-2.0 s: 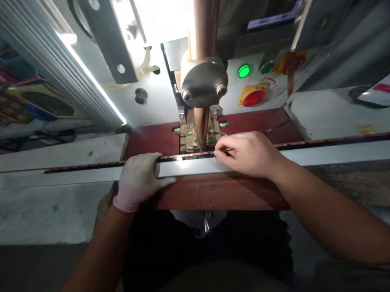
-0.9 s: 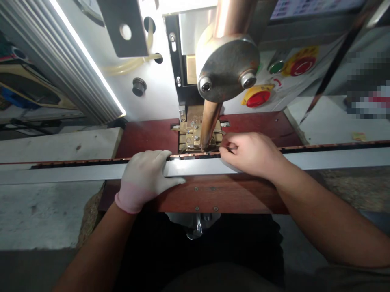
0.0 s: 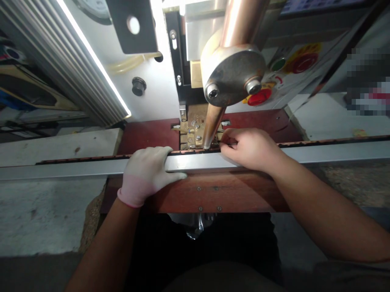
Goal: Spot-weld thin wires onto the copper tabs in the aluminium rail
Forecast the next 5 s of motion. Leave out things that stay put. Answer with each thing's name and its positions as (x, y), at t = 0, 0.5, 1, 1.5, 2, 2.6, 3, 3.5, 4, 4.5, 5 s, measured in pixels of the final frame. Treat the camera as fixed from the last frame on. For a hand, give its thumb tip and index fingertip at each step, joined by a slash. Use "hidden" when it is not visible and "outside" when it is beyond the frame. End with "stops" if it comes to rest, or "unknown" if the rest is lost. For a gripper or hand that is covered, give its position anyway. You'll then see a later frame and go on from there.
long aluminium rail with copper tabs: (199, 161) (201, 161) (201, 161) (199, 172) (200, 175) (202, 163) (202, 162) (202, 161) (202, 161) (204, 161) (202, 174)
thin wire: (220, 144) (219, 145) (219, 147) (220, 151) (214, 153) (220, 147) (220, 145) (221, 144) (220, 144) (221, 146) (217, 153)
left hand: (186, 176)/(171, 155) (187, 176)/(171, 154) (187, 176)/(172, 154) (186, 179)/(171, 158) (203, 179)/(186, 157) (205, 177)/(185, 152) (205, 176)/(183, 154) (205, 175)/(184, 150) (186, 175)/(172, 153) (188, 177)/(172, 155) (189, 181)/(173, 159)
right hand: (223, 145)/(223, 145) (224, 148)/(223, 151) (224, 150)/(222, 152) (227, 151)/(224, 154) (220, 153)/(218, 156) (226, 150)/(225, 151) (226, 146)/(224, 147) (225, 146)/(225, 147) (225, 147)/(224, 147) (226, 148)/(226, 151) (223, 153)/(223, 156)

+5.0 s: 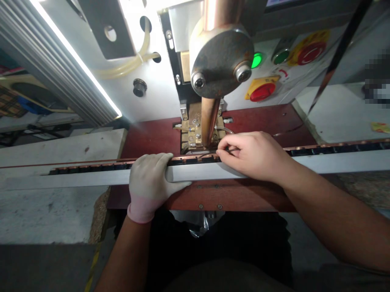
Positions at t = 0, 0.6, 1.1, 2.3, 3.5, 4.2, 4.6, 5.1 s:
long aluminium rail with copper tabs: (202, 171) (204, 174) (204, 161) (205, 160) (204, 164) (203, 175) (205, 164) (205, 158)
thin wire: (216, 151) (219, 150) (221, 144) (222, 142) (220, 146) (216, 152) (220, 148) (221, 142)
left hand: (189, 178)/(173, 157) (206, 180)/(188, 156) (206, 177)/(185, 153) (202, 173)/(185, 149) (182, 174)/(168, 153) (198, 180)/(181, 159) (200, 176)/(181, 156) (199, 173)/(180, 152)
right hand: (223, 151)/(222, 154) (225, 150)/(225, 154) (225, 146)/(226, 148) (225, 143)/(224, 144) (225, 146)/(224, 148) (221, 151)/(220, 155) (227, 151)/(227, 154) (225, 143)/(225, 145)

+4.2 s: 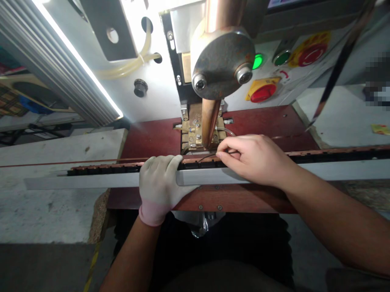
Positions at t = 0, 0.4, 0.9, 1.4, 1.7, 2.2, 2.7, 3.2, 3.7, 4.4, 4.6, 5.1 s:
long aluminium rail with copper tabs: (204, 176) (205, 164) (206, 159) (205, 159) (206, 160) (205, 159) (206, 160) (205, 173) (206, 176) (206, 164) (206, 162) (206, 160)
thin wire: (216, 153) (221, 149) (221, 143) (222, 143) (222, 143) (220, 144) (220, 146) (222, 146) (213, 156) (221, 147) stops
left hand: (198, 181)/(182, 159) (201, 177)/(182, 156) (199, 174)/(181, 153) (199, 174)/(181, 152) (199, 174)/(181, 152) (179, 172)/(167, 149) (179, 173)/(168, 152) (183, 180)/(167, 158) (197, 179)/(183, 159) (197, 179)/(180, 156) (197, 177)/(180, 155) (198, 175)/(180, 151)
right hand: (222, 153)/(221, 156) (227, 152)/(228, 155) (226, 144)/(226, 146) (226, 144)/(225, 146) (226, 145)/(226, 146) (225, 145)/(224, 146) (225, 146)/(224, 148) (229, 148)/(227, 151) (218, 155)/(217, 158) (225, 147)/(225, 149) (226, 146)/(225, 147) (225, 144)/(225, 144)

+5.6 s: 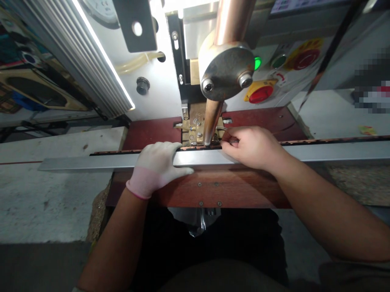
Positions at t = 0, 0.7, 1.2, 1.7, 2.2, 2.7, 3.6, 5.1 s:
long aluminium rail with copper tabs: (208, 157) (208, 159) (205, 170) (206, 173) (206, 171) (208, 161) (209, 157) (208, 157)
thin wire: (221, 140) (221, 143) (221, 147) (213, 153) (219, 151) (219, 144) (222, 141) (220, 144)
left hand: (192, 172)/(179, 148) (187, 173)/(173, 151) (187, 176)/(172, 155) (199, 176)/(186, 155) (200, 177)/(185, 154) (204, 172)/(185, 154) (206, 171)/(186, 148) (189, 172)/(174, 150)
right hand: (224, 143)/(223, 144) (225, 143)/(225, 144) (228, 149)/(225, 152) (219, 152)/(216, 154) (225, 151)/(225, 154) (224, 145)/(223, 146) (225, 142)/(223, 143) (224, 145)/(227, 150)

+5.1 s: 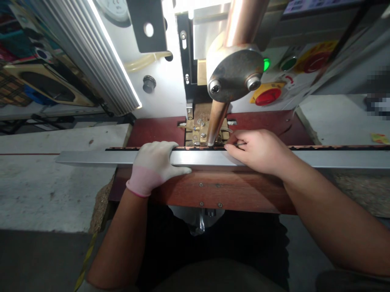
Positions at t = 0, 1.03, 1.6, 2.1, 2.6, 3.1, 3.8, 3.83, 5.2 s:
long aluminium rail with copper tabs: (211, 157) (208, 175) (210, 171) (211, 162) (211, 158) (211, 157) (212, 157) (212, 157) (212, 170)
thin wire: (224, 144) (216, 155) (225, 153) (224, 148) (225, 143) (225, 143) (225, 143) (225, 143) (223, 149)
left hand: (191, 171)/(177, 148) (198, 177)/(186, 157) (203, 180)/(186, 153) (207, 174)/(187, 152) (207, 171)/(187, 147) (208, 171)/(188, 147) (194, 171)/(184, 148) (190, 170)/(181, 148) (192, 175)/(178, 155)
right hand: (228, 146)/(231, 151) (222, 155)/(220, 157) (231, 154)/(235, 158) (229, 149)/(230, 151) (229, 145)/(229, 145) (229, 145)/(229, 145) (229, 145)/(228, 146) (229, 145)/(228, 146) (230, 149)/(226, 153)

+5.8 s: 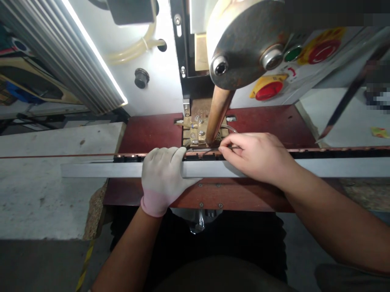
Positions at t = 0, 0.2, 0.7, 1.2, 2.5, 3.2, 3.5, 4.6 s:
long aluminium rail with copper tabs: (211, 169) (211, 165) (212, 158) (212, 158) (212, 167) (214, 170) (214, 164) (216, 164)
thin wire: (219, 148) (223, 146) (225, 141) (224, 141) (225, 144) (224, 151) (223, 147) (218, 145)
left hand: (200, 172)/(186, 152) (204, 174)/(186, 150) (205, 173)/(185, 149) (204, 171)/(185, 148) (189, 177)/(172, 154) (207, 177)/(188, 154) stops
right hand: (224, 147)/(223, 149) (228, 147)/(227, 149) (229, 143)/(228, 143) (229, 142)/(228, 142) (231, 146)/(228, 147) (230, 151)/(229, 153) (229, 148)/(227, 149) (222, 145)/(223, 149)

